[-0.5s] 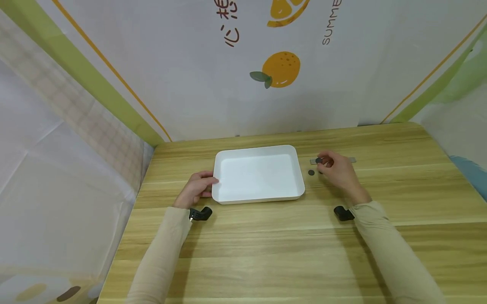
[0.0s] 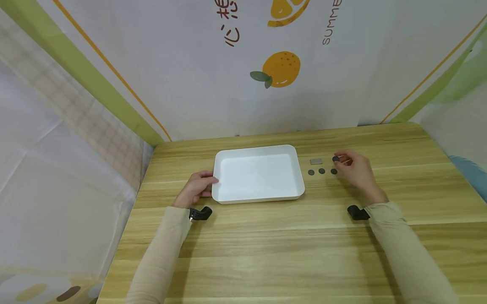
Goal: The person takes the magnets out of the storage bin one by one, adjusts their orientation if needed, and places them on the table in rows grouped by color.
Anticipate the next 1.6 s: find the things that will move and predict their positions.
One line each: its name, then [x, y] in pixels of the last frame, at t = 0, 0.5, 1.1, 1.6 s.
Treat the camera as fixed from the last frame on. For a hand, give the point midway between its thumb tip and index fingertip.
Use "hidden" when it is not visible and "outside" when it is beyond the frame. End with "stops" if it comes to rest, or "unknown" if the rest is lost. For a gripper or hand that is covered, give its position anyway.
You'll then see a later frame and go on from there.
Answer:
round dark gray magnet: [336, 159] [352, 160] [359, 166] [356, 169]
right hand: [333, 158] [349, 160] [355, 167] [352, 169]

